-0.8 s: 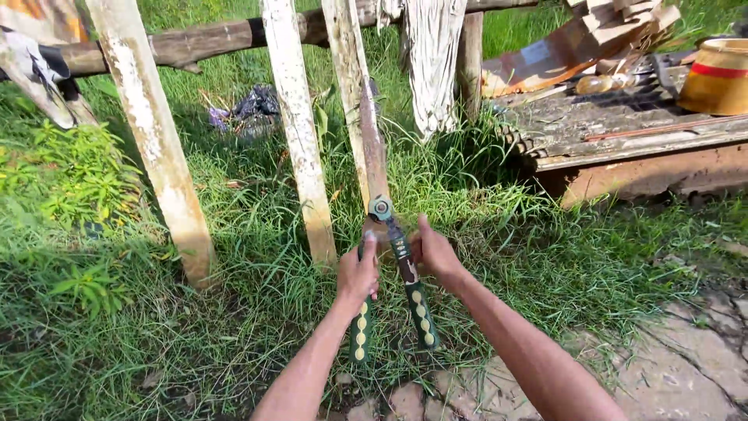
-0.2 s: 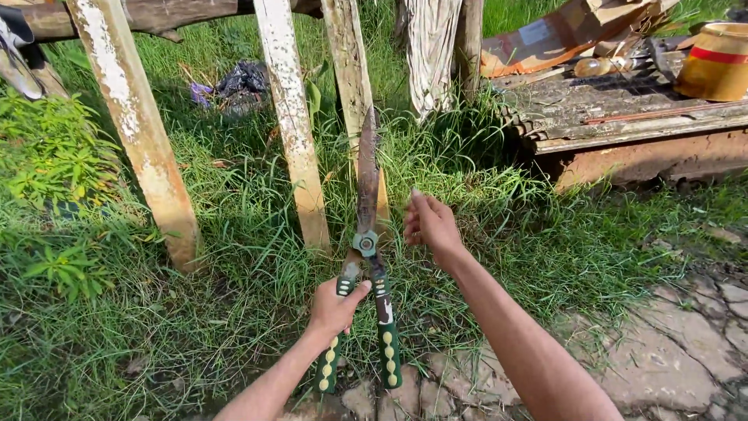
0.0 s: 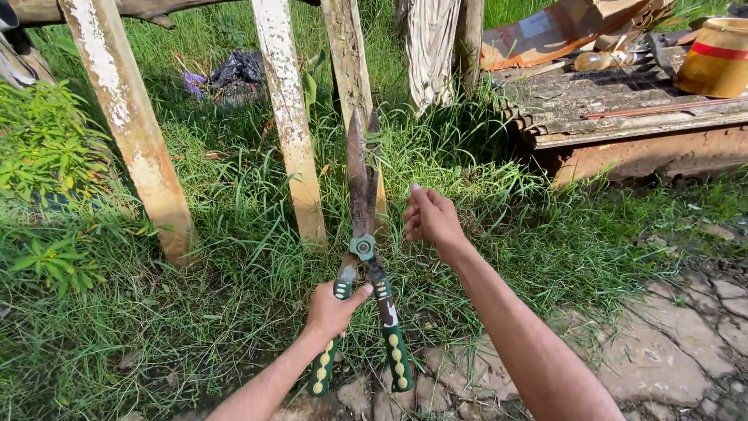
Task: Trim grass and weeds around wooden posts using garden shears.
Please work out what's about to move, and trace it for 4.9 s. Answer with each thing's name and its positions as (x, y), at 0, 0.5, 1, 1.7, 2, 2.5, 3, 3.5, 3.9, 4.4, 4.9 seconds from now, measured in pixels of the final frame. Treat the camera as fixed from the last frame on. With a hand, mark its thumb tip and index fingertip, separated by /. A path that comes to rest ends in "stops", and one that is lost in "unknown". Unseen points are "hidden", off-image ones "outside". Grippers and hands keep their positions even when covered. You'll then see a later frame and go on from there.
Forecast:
green-handled garden shears: (363, 248) (369, 257) (360, 271) (334, 258) (321, 245) (337, 257) (379, 297) (387, 295) (379, 297) (384, 298) (379, 290)
left hand: (369, 289)/(347, 305) (380, 300)/(354, 314) (363, 312)/(342, 322) (342, 297)/(318, 315) (336, 282)/(312, 304) (338, 285)/(337, 306) (367, 321)/(373, 341) (364, 321)/(365, 343) (374, 332)/(384, 349) (359, 331)/(360, 350) (362, 322)/(367, 343)
right hand: (415, 186)/(409, 203) (373, 203)/(392, 181) (375, 202)/(378, 198) (396, 245)/(394, 245) (416, 307)/(416, 309) (370, 288)/(362, 315) (404, 325)/(411, 347) (417, 314)/(425, 332) (397, 325)/(398, 347) (414, 320)/(423, 340) (404, 313)/(409, 332)

